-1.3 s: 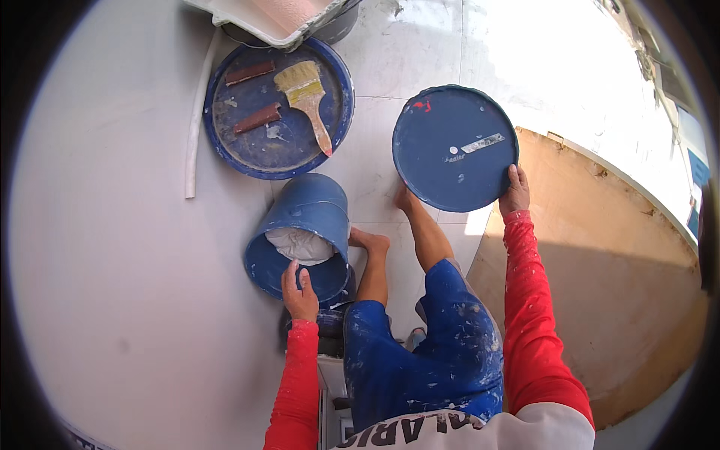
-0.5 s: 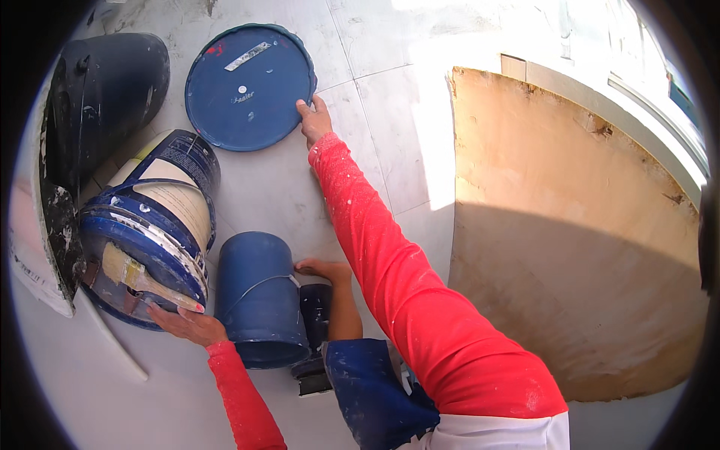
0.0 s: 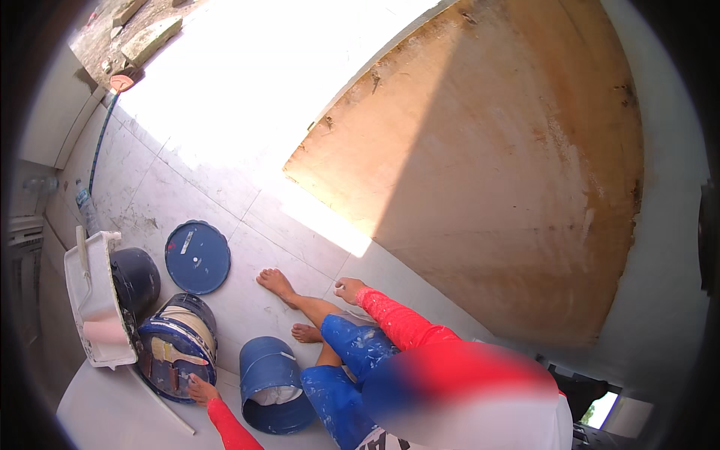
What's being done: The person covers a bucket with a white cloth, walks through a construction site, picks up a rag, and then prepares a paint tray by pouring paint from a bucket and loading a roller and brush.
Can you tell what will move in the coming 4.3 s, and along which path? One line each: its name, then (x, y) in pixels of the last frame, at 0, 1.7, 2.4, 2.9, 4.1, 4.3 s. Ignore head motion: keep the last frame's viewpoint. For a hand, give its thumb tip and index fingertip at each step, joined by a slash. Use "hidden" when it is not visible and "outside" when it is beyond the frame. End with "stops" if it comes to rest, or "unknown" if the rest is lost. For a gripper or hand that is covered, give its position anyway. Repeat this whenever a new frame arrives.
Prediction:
white cloth-like liner bag: (276, 395) (276, 395) (276, 395) (276, 395) (276, 395) (280, 411)
left hand: (196, 372)/(186, 379) (284, 287)/(278, 287) (226, 398)/(234, 397) (351, 393)/(353, 383) (274, 388)/(275, 381) (269, 381)/(271, 374)
right hand: (333, 292)/(336, 286) (410, 306)/(412, 307) (335, 202)/(340, 203) (182, 172)/(188, 168) (260, 269)/(259, 262) (255, 260)/(255, 254)

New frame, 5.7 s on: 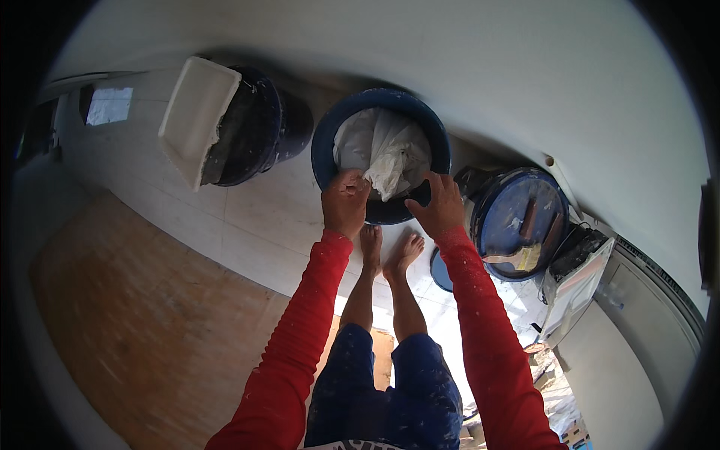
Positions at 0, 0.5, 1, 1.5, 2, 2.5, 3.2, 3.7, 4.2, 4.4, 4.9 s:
white cloth-like liner bag: (385, 155) (383, 151) (389, 154) (399, 148) (404, 150) (407, 150) (393, 141) (393, 137) (390, 136) (392, 138) (393, 142)
left hand: (368, 181)/(365, 175) (381, 129)/(380, 121) (398, 124)/(398, 119) (403, 147)/(395, 144) (361, 133)/(361, 132) (355, 115)/(354, 115) (353, 87)/(353, 87) (341, 73)/(338, 69) (326, 68)/(321, 67) (325, 68)/(320, 67) (316, 68)/(313, 63)
right hand: (412, 197)/(426, 179) (387, 144)/(406, 141) (404, 130)/(410, 127) (425, 135)/(428, 128) (457, 140)/(455, 129) (468, 136)/(460, 130) (456, 163)/(461, 160) (461, 142)/(464, 151) (463, 166)/(466, 172) (474, 157)/(470, 163) (473, 151)/(477, 157)

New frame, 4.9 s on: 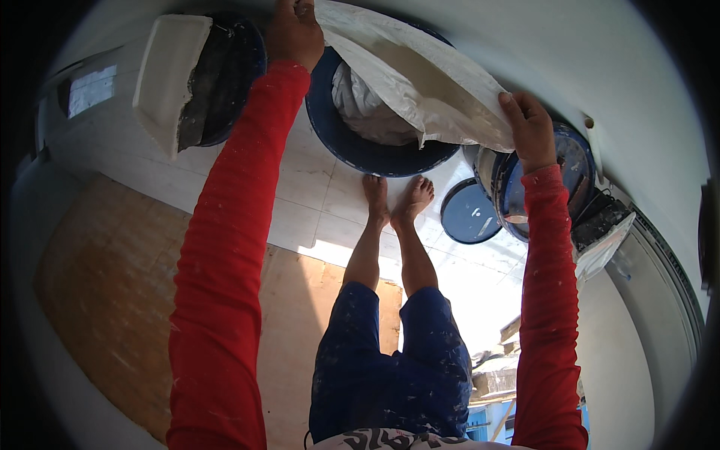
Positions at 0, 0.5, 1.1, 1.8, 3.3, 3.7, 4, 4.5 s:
white cloth-like liner bag: (407, 81) (407, 83) (417, 89) (420, 94) (413, 87) (409, 85) (415, 87) (415, 80)
left hand: outside (314, 5)/(311, 3) (310, 3)/(307, 1) outside (323, 8)/(324, 0) (326, 6)/(324, 2) (370, 34)/(361, 32) (403, 62)/(398, 68)
right hand: (503, 98)/(505, 105) (505, 141)/(508, 133) (526, 141)/(522, 141) (526, 156)/(521, 159) (526, 97)/(519, 98) (502, 104)/(496, 110) (498, 114)/(490, 115) (497, 111)/(489, 113)

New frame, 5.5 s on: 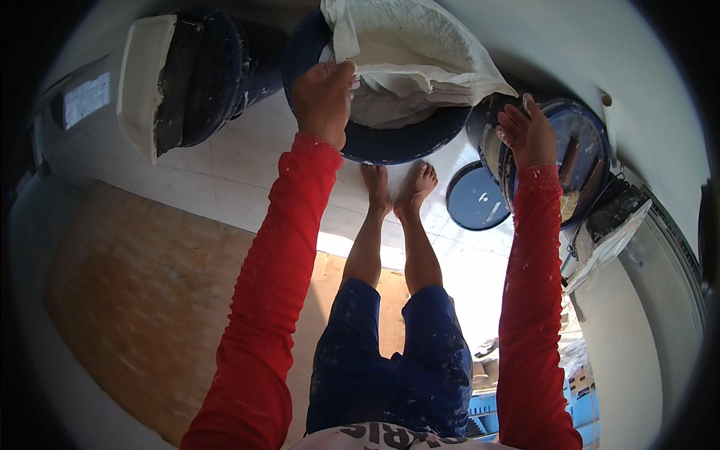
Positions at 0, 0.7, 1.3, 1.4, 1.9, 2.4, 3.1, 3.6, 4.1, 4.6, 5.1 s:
white cloth-like liner bag: (407, 62) (393, 54) (389, 88) (393, 91) (392, 87) (372, 96) (330, 89) (352, 85) (347, 82) (343, 79) (356, 72)
left hand: (352, 65)/(351, 66) (329, 118)/(332, 118) (311, 156)/(313, 162) (313, 159)/(316, 165) (317, 149)/(318, 148) (316, 148)/(314, 146) (314, 138)/(309, 137) (310, 132)/(311, 130) (313, 132)/(314, 131) (310, 128)/(311, 129) (321, 128)/(324, 125)
right hand: (527, 97)/(518, 102) (456, 91)/(447, 96) (445, 162)/(439, 168) (442, 164)/(435, 171) (462, 145)/(461, 144) (367, 25)/(362, 21) outside outside (336, 5)/(331, 1) (317, 6)/(314, 4) outside

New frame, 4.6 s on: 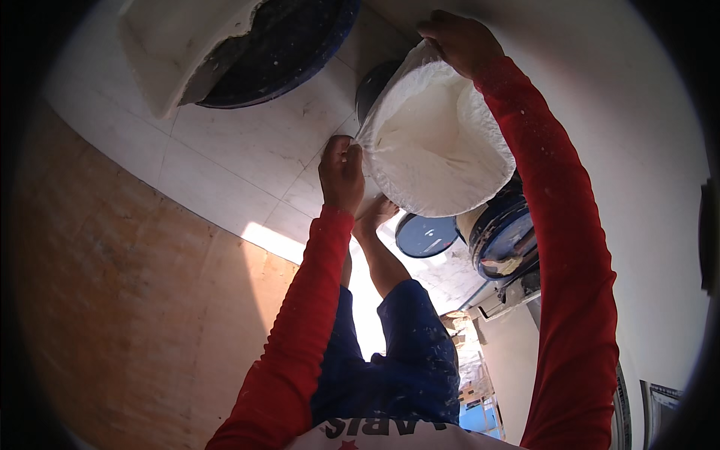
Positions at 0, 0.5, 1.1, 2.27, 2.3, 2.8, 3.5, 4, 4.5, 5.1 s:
white cloth-like liner bag: (435, 135) (449, 135) (453, 137) stops
left hand: (355, 148)/(354, 147) (359, 148)/(359, 145) (354, 147)/(355, 139) (335, 157)/(351, 155) (333, 158)/(352, 156) (352, 180)/(356, 175) (326, 155)/(348, 149) (375, 173)/(327, 145) (297, 222)/(278, 195) (439, 307)/(460, 286)
right hand: (430, 39)/(428, 34) (524, 110)/(518, 96) (510, 138)/(497, 127) (481, 180)/(470, 167) (479, 182)/(467, 168) (467, 190)/(458, 181) (440, 219)/(431, 213) (409, 245)/(401, 239) (412, 281)/(406, 276) (397, 357)/(393, 352)

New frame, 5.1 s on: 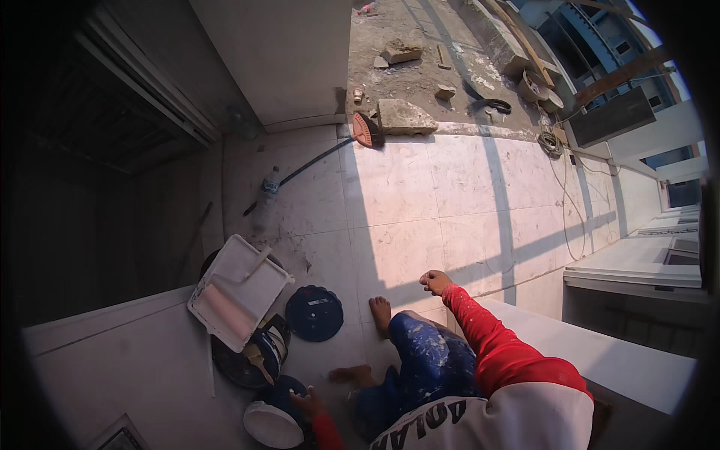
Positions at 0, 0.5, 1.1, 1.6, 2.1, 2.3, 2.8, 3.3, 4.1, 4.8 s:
left hand: (310, 387)/(290, 390) (266, 276)/(241, 266) (385, 85)/(371, 70) (408, 88)/(389, 75) (451, 75)/(432, 67) (467, 40)/(449, 33) (475, 92)/(467, 98) (507, 48)/(499, 48) (563, 191)/(574, 209) (565, 107)/(568, 96)
right hand: (420, 281)/(421, 282) (495, 294)/(492, 295) (507, 296)/(501, 296) (566, 217)/(563, 216) (579, 163)/(576, 166) (579, 151)/(576, 154) (543, 76)/(543, 77) (523, 54)/(523, 55) (453, 58)/(449, 62) (465, 247)/(464, 247)

